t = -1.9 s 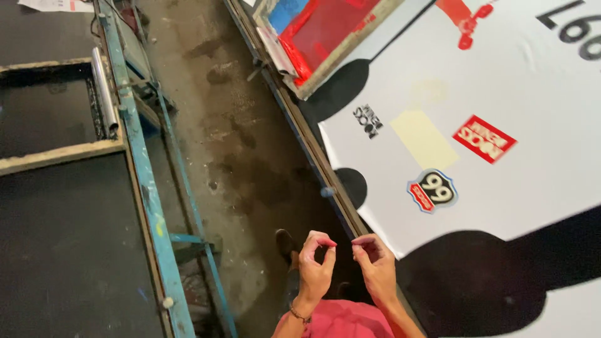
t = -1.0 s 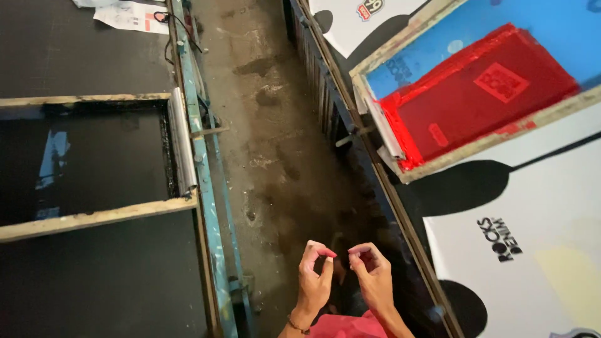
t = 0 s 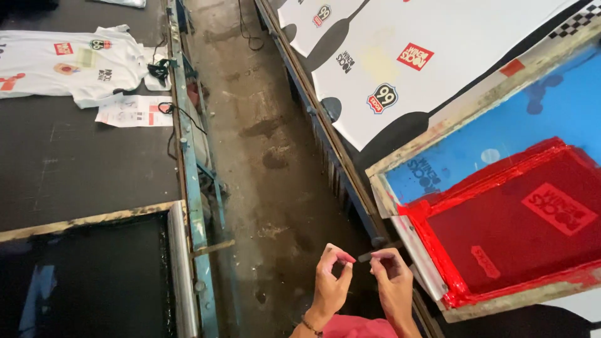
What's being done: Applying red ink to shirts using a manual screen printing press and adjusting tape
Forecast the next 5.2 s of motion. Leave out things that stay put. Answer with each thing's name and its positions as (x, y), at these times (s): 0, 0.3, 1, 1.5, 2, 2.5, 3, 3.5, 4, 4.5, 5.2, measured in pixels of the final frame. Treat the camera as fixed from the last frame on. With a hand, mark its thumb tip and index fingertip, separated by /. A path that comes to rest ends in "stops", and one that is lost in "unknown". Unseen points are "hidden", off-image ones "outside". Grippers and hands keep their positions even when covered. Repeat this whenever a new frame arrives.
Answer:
left hand: (348, 264)/(352, 264) (349, 251)/(353, 253) (336, 223)/(341, 222) (328, 222)/(334, 221) (329, 227)/(334, 224) (328, 229)/(334, 224) (329, 230)/(335, 228) (332, 228)/(335, 227) (331, 228)/(335, 228) (333, 228)/(336, 227) (355, 223)/(358, 222)
right hand: (374, 259)/(373, 258) (381, 251)/(377, 248) (358, 221)/(356, 220) (352, 220)/(350, 220) (356, 222)/(353, 223) (359, 218)/(357, 219) (361, 218)/(358, 220) (357, 224)/(354, 226) (358, 224)/(355, 226) (359, 225)/(357, 226) (394, 225)/(392, 226)

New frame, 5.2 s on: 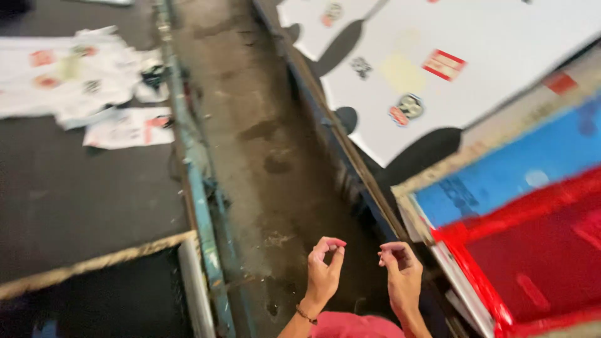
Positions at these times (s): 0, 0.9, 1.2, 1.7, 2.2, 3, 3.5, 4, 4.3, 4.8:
wooden printing screen with blue mesh and red ink: (531, 221) (531, 221) (531, 221) outside outside outside outside outside outside outside
metal-handled squeegee with red ink stains: (465, 289) (465, 289) (465, 289) (465, 289) (465, 289) (465, 289) (465, 289) (465, 289) (465, 289) (480, 323)
left hand: (341, 248)/(344, 247) (428, 239)/(437, 232) (444, 230)/(450, 219) (458, 196)/(455, 178) (465, 196)/(465, 177) (466, 197)/(465, 178) (466, 196)/(467, 178) (464, 199)/(464, 179) (463, 228)/(457, 196) (448, 296)/(465, 294)
right hand: (385, 248)/(382, 249) outside outside outside outside outside outside outside outside outside

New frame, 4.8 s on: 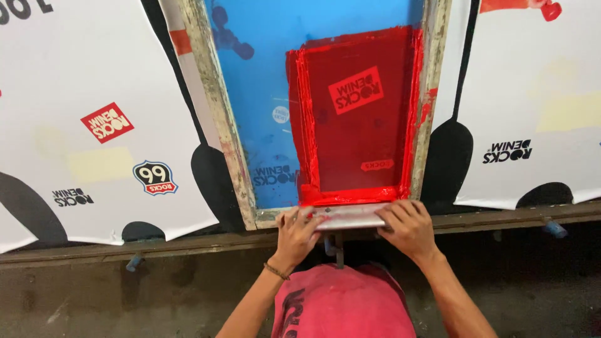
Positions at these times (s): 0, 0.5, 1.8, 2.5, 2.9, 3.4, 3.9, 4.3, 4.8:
metal-handled squeegee with red ink stains: (349, 217) (339, 194) (347, 107) (349, 130) (349, 182) (347, 161) (340, 87) (344, 136) (347, 205)
left hand: (321, 230)/(323, 219) (308, 209)/(304, 199) (310, 122)/(302, 107) (300, 149)/(309, 139) (307, 199)/(316, 191) (300, 171)/(306, 165) (287, 109)/(297, 96) (287, 155)/(302, 145) (301, 221)/(312, 214)
right hand: (374, 222)/(379, 213) (360, 195)/(379, 184) (368, 116)/(397, 105) (385, 118)/(394, 126) (382, 172)/(385, 180) (385, 147)/(393, 156) (379, 86)/(391, 82) (380, 125)/(391, 133) (381, 198)/(382, 202)

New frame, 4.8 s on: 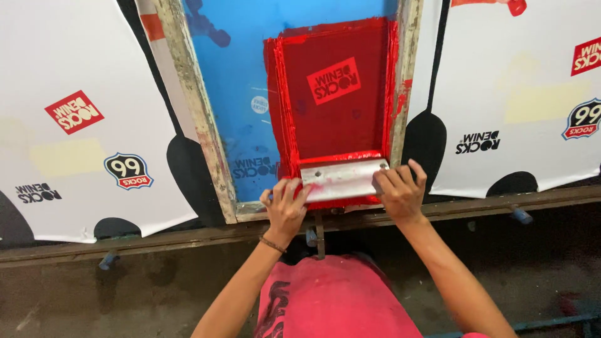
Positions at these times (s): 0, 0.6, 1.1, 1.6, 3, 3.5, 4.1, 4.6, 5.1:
wooden printing screen with blue mesh and red ink: (300, 75) (300, 75) (300, 75) (308, 80) (258, 84) (252, 80) (250, 80) (244, 81) (258, 78)
metal-handled squeegee with red ink stains: (344, 181) (345, 210) (355, 220) (296, 219) stops
left hand: (298, 196)/(309, 188) (304, 218)/(312, 212) (283, 207)/(276, 195) (236, 176)/(220, 169) (192, 168)/(175, 158) (193, 171)/(180, 163) (197, 171)/(181, 163) (193, 172)/(177, 163) (195, 176)/(173, 168)
right hand: (377, 173)/(378, 176) (378, 200)/(380, 204) (367, 227)/(383, 205) (406, 161)/(406, 148) (368, 159)/(372, 145) (363, 161)/(368, 145) (361, 160)/(367, 146) (360, 160)/(367, 145) (366, 173)/(374, 154)

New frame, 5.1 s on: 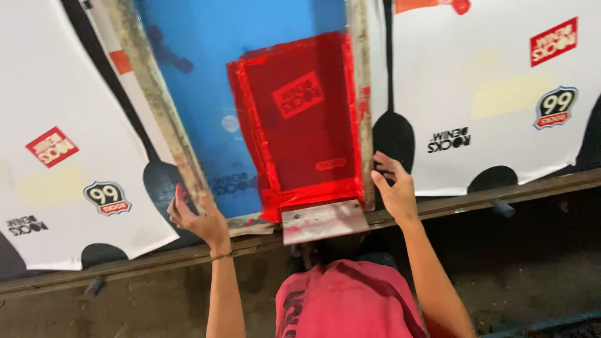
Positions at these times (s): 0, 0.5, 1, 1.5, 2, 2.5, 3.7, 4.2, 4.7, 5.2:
wooden printing screen with blue mesh and red ink: (263, 92) (263, 92) (263, 92) (263, 92) (263, 92) (263, 92) (218, 77) (211, 77) (209, 104) (182, 102)
left hand: (202, 192)/(179, 187) (306, 195)/(296, 177) (396, 198)/(392, 181) (405, 199)/(407, 189) (383, 199)/(380, 190) (297, 205)/(298, 216) (182, 178)/(158, 163) (219, 211)/(209, 202) (199, 228)/(206, 221) (200, 233)/(205, 227)
right hand: (372, 173)/(378, 153) (395, 183)/(390, 174) (403, 198)/(403, 194) (400, 198)/(405, 196) (394, 194)/(394, 199) (349, 183)/(346, 187) (347, 146)/(356, 132) (391, 95)/(384, 88) (361, 90)/(359, 86) (344, 77)/(344, 72)

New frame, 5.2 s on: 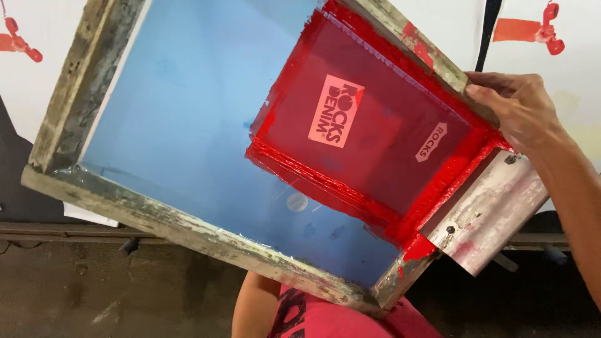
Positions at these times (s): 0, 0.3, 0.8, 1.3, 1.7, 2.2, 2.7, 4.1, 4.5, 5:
wooden printing screen with blue mesh and red ink: (268, 131) (267, 131) (261, 129) (261, 128) (261, 128) (310, 140) (392, 172) (350, 159) (342, 155) (331, 161)
left hand: (249, 243)/(253, 236) (252, 232)/(255, 226) (254, 227)/(257, 220) (263, 226)/(265, 219) (278, 214)/(280, 207) (272, 240)/(274, 230) (328, 267)/(293, 225) (244, 197)/(211, 174) (238, 192)/(209, 173) (241, 213)/(218, 203)
right hand: (469, 90)/(463, 79) (459, 91)/(455, 78) (460, 88)/(456, 75) (455, 87)/(452, 74) (459, 85)/(456, 72) (498, 107)/(494, 91) (568, 130)/(569, 118) (451, 194)/(463, 181) (448, 197)/(459, 182) (451, 185)/(456, 176)

